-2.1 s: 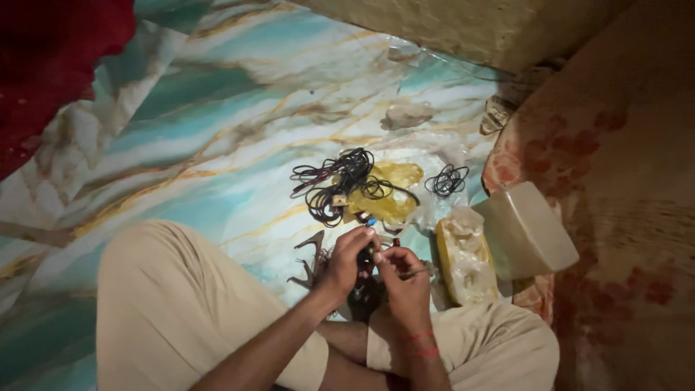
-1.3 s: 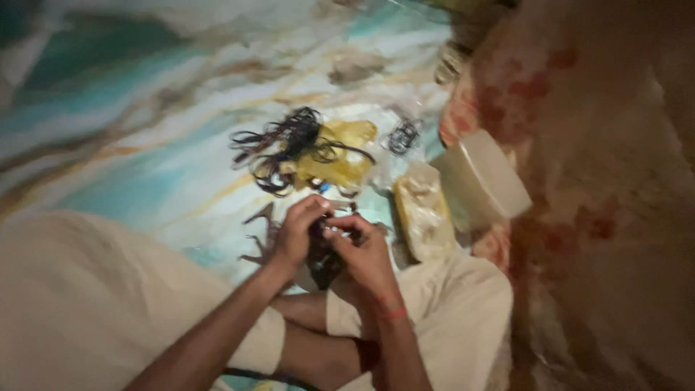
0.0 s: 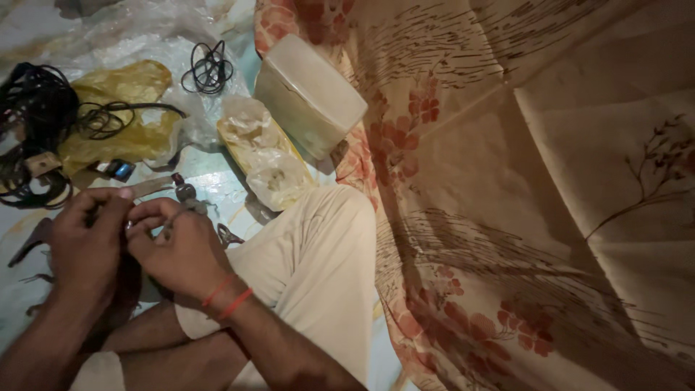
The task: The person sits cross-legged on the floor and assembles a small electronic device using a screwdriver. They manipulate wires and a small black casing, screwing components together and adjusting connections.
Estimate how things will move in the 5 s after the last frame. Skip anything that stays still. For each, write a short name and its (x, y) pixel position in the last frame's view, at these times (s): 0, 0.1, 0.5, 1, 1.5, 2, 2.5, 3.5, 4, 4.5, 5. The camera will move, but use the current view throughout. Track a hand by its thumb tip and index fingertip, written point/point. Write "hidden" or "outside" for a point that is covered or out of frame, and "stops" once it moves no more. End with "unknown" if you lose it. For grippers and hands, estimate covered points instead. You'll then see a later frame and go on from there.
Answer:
small black plug casing: (124, 230) (117, 232) (115, 236) (114, 234) (118, 234) (129, 227) (116, 226) (115, 229) (109, 226) (114, 224) (123, 225)
left hand: (123, 196)/(124, 199) (122, 198)/(123, 200) (118, 202)/(117, 202) (122, 203)/(119, 194) (118, 199)/(126, 203) (125, 197)/(119, 203) (112, 191)/(122, 195) (117, 195)/(132, 201) (103, 192)/(120, 193) (106, 195)/(123, 194) (115, 194)/(129, 196)
right hand: (126, 233)/(134, 219) (124, 236)/(133, 224) (120, 251)/(129, 237) (128, 240)/(128, 239) (131, 242)/(136, 245) (135, 241)/(138, 246) (125, 255)/(132, 242) (124, 242)/(127, 232) (126, 244)/(123, 220) (127, 238)/(128, 224) (135, 238)/(138, 225)

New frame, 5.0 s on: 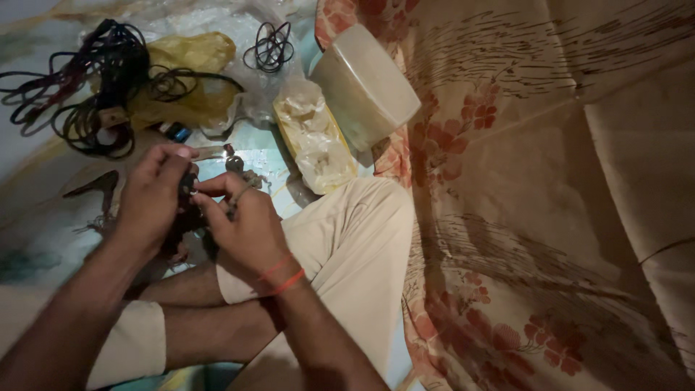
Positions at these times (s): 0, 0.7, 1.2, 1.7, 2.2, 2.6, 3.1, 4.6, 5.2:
small metal screwdriver: (233, 200) (237, 201) (239, 199) (245, 198) (256, 193) (256, 190) (240, 201) (236, 200) (231, 202)
right hand: (200, 200)/(203, 188) (197, 203)/(195, 187) (195, 205)/(196, 191) (196, 206)/(193, 197) (212, 194)/(204, 182) (218, 188)/(207, 174) (195, 193)/(188, 172) (194, 195)/(189, 183) (193, 194)/(190, 182)

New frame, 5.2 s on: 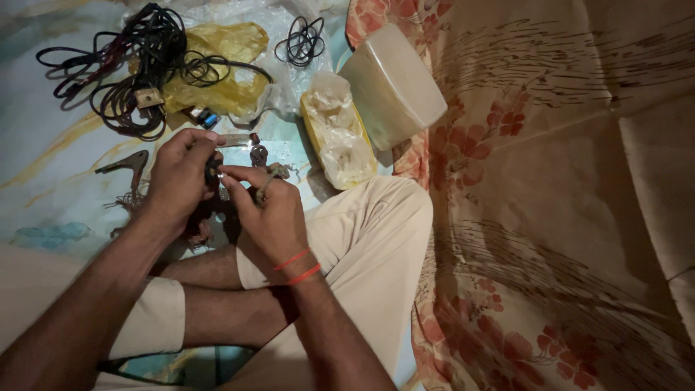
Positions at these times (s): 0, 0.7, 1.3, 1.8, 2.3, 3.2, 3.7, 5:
small black plug casing: (213, 169) (213, 177) (215, 177) (218, 179) (211, 176) (213, 168) (200, 169) (196, 166)
left hand: (212, 139)/(221, 145) (211, 139)/(224, 151) (212, 141)/(223, 148) (213, 144)/(219, 152) (211, 145)/(210, 151) (224, 161)/(226, 148) (197, 152)/(211, 144) (211, 172)/(209, 155)
right hand: (227, 181)/(225, 168) (220, 184)/(225, 172) (220, 185)/(221, 170) (224, 183)/(225, 176) (217, 191)/(218, 178) (233, 175)/(229, 166) (218, 175)/(213, 163) (225, 177)/(225, 167)

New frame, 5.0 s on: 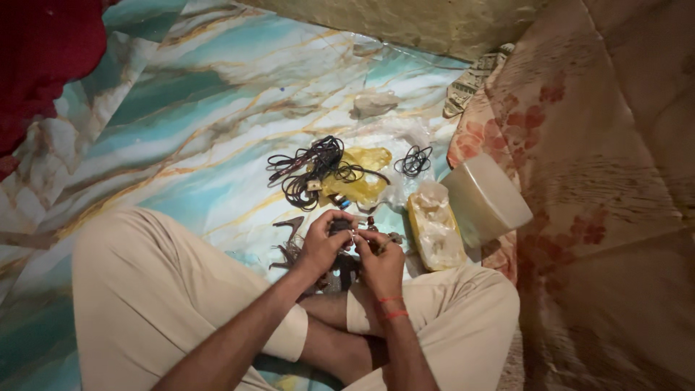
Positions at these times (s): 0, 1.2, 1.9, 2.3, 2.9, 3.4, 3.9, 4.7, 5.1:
small black plug casing: (342, 228) (342, 227) (356, 228) (355, 228) (359, 227) (340, 223) (339, 212) (363, 221) (360, 219)
small metal screwdriver: (382, 247) (375, 242) (380, 232) (379, 230) (381, 230) (386, 239) (368, 237) hidden hidden
left hand: (350, 233)/(351, 222) (337, 218)/(350, 215) (354, 220)/(361, 220) (354, 220)/(362, 219) (355, 221)/(362, 220) (336, 213)/(349, 210) (329, 197)/(347, 199) (355, 229)/(357, 194) (355, 228)/(356, 189)
right hand: (358, 238)/(358, 232) (349, 236)/(357, 223) (343, 232)/(366, 212) (346, 233)/(367, 211) (347, 232)/(367, 210) (369, 226)/(388, 217) (358, 246)/(368, 229) (363, 234)/(375, 213) (365, 232)/(372, 221)

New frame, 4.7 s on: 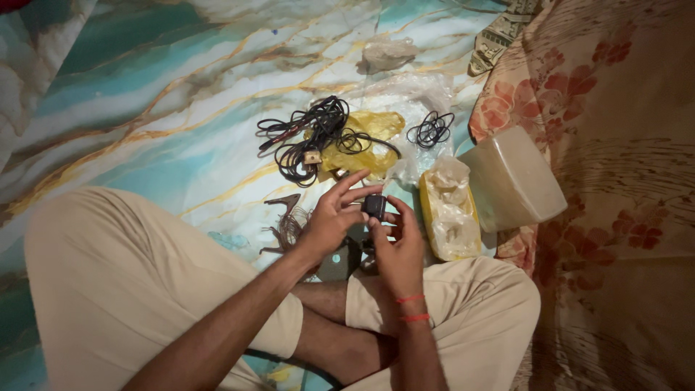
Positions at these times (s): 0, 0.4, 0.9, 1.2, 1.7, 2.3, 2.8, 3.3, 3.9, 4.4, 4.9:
small black plug casing: (374, 206) (370, 204) (374, 206) (370, 208) (377, 208) (380, 208) (378, 206) (381, 216) (380, 214) (386, 221) (385, 221)
left hand: (363, 217)/(366, 173) (364, 217)/(366, 168) (371, 217)/(369, 168) (376, 220)/(377, 183) (378, 220)/(380, 190) (378, 221)/(381, 189) (367, 205)/(370, 182) (368, 207)/(375, 194) (372, 217)/(379, 197) (375, 221)/(380, 205) (373, 220)/(378, 207)
right hand: (372, 221)/(387, 196) (375, 219)/(383, 206) (383, 218)/(387, 209) (382, 218)/(384, 209) (384, 219)/(387, 215) (396, 226)/(388, 213) (411, 217)/(392, 209) (416, 210)/(398, 215) (401, 210)/(387, 211) (409, 208)/(379, 201) (405, 214)/(381, 198)

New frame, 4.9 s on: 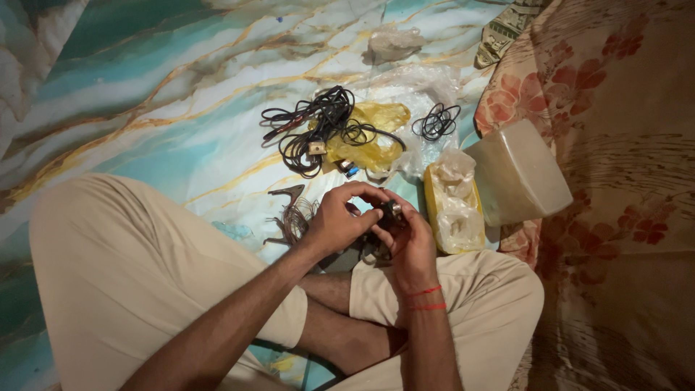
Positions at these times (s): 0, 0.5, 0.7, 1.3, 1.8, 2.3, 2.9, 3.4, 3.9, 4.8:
left hand: (378, 213)/(383, 200) (376, 214)/(384, 200) (373, 214)/(388, 200) (377, 223)/(396, 205) (389, 240)/(403, 208) (388, 235)/(398, 208) (387, 225)/(395, 204) (387, 222)/(388, 203) (385, 219)/(386, 203) (386, 214)/(389, 201)
right hand: (411, 207)/(387, 191) (403, 211)/(388, 196) (398, 213)/(383, 201) (403, 212)/(385, 207) (403, 217)/(388, 205) (402, 216)/(386, 205) (425, 209)/(384, 195) (433, 209)/(390, 190) (426, 211)/(389, 191) (424, 207)/(391, 194)

